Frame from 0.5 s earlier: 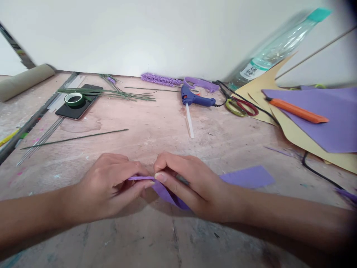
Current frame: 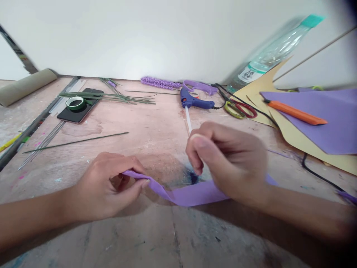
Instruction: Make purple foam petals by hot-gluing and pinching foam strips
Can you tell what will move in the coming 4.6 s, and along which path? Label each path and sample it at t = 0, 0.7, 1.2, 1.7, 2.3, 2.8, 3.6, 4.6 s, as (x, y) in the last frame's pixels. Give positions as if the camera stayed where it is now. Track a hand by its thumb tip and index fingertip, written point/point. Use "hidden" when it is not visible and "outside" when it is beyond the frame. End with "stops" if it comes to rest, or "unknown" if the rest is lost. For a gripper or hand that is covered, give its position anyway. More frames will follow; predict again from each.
purple foam strip: (187, 197) (166, 161) (169, 172) (179, 183) (182, 196) (190, 185) (163, 181) (148, 161)
blue hot glue gun: (191, 100) (191, 100) (191, 100) (191, 100) (189, 95) (199, 99) hidden (190, 158)
left hand: (148, 180)/(146, 186) (129, 149)/(130, 153) (132, 173)/(146, 175) (133, 182)/(148, 188) (146, 197)/(138, 204) (138, 191)/(146, 200) (142, 191)/(167, 179) (139, 171)/(151, 177)
right hand: (191, 133)/(202, 162) (158, 187)/(152, 144) (180, 158)/(176, 159) (217, 107)/(218, 100) (196, 103)/(197, 93) (190, 106)/(194, 99) unknown

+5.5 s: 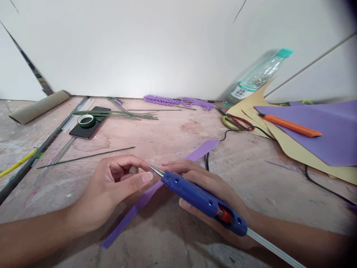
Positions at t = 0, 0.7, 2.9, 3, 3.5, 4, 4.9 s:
purple foam strip: (156, 188) (156, 188) (156, 188) (156, 188) (145, 187) (174, 200) (151, 181)
blue hot glue gun: (201, 199) (198, 202) (210, 169) (217, 165) (224, 177) (198, 160) (213, 155)
left hand: (155, 171)/(151, 175) (154, 176)/(151, 178) (123, 125)/(121, 111) (155, 185)/(146, 171) (156, 177)/(157, 182) (159, 211)/(180, 207) (157, 214)/(159, 181)
right hand: (176, 199)/(168, 190) (175, 201)/(175, 197) (188, 169)/(191, 172) (190, 165)/(193, 167) (194, 174)/(198, 177) (182, 163)/(184, 165) (191, 162)/(193, 160)

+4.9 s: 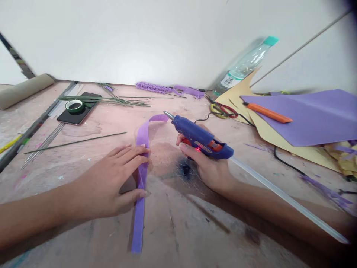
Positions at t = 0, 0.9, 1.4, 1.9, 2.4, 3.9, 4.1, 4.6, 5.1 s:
purple foam strip: (143, 164) (142, 172) (143, 174) (142, 174) (143, 177) stops
blue hot glue gun: (200, 137) (197, 189) (194, 200) (193, 206) (193, 207) (196, 206) (195, 205) (194, 202) (195, 199)
left hand: (147, 189)/(150, 162) (145, 205)/(153, 162) (146, 209)/(152, 155) (145, 212)/(151, 151) (143, 209)/(162, 168) (143, 209)/(158, 164) (141, 212)/(159, 165) (143, 212)/(158, 163) (143, 211)/(157, 164)
right hand: (179, 142)/(182, 141) (193, 193)/(189, 184) (191, 204)/(188, 192) (180, 196)/(187, 195) (180, 192)/(186, 194) (179, 187)/(190, 194) (179, 186)/(189, 194) (180, 191)/(190, 193) (183, 189)/(191, 193)

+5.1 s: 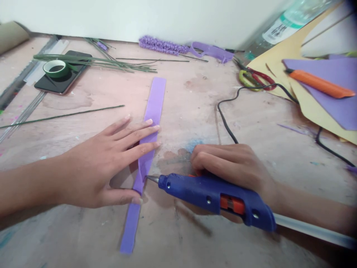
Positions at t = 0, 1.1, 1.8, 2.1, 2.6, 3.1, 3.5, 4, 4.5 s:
purple foam strip: (145, 162) (145, 162) (145, 162) (146, 162) (146, 161) (146, 159) (142, 166) (150, 150) (143, 158)
blue hot glue gun: (214, 195) (214, 190) (215, 185) (214, 184) (213, 182) (232, 90) (223, 116) (235, 119) (235, 119)
right hand: (196, 179)/(205, 182) (198, 185)/(207, 178) (199, 179)/(207, 175) (201, 180)/(207, 173) (199, 179)/(211, 175) (252, 84)/(239, 87) (250, 127)/(218, 118) (173, 177)/(183, 185) (185, 164)/(187, 174)

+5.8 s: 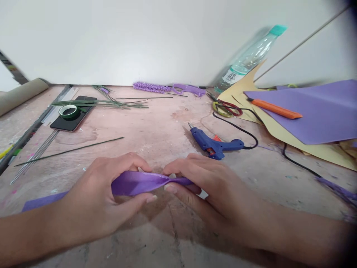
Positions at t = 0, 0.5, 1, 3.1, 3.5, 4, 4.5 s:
purple foam strip: (137, 182) (137, 188) (136, 193) (144, 203) (150, 204) (152, 211) (167, 223)
left hand: (151, 190)/(151, 182) (153, 191)/(153, 196) (151, 193)/(155, 195) (158, 208)/(151, 204) (169, 203)/(156, 211) (170, 203)/(154, 212) unknown
right hand: (169, 181)/(163, 181) (171, 192)/(170, 189) (176, 196)/(174, 198) (182, 204)/(181, 213) (176, 211)/(176, 195) (190, 216)/(184, 214) (185, 215)/(179, 215)

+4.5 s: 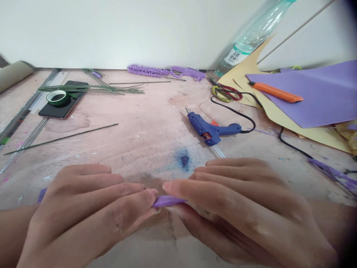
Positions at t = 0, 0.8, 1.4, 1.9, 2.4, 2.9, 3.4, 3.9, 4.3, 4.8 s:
purple foam strip: (159, 201) (161, 201) (140, 183) (152, 188) (144, 190) (151, 189) (143, 183) (155, 185) (145, 182) (152, 178)
right hand: (177, 193)/(171, 193) (168, 195)/(168, 193) (160, 180)/(162, 174) (165, 187)/(165, 187) (166, 183)/(165, 191) (164, 185)/(164, 192) (168, 187)/(163, 176) (167, 184)/(170, 194) (167, 180)/(170, 187) (168, 175)/(170, 184)

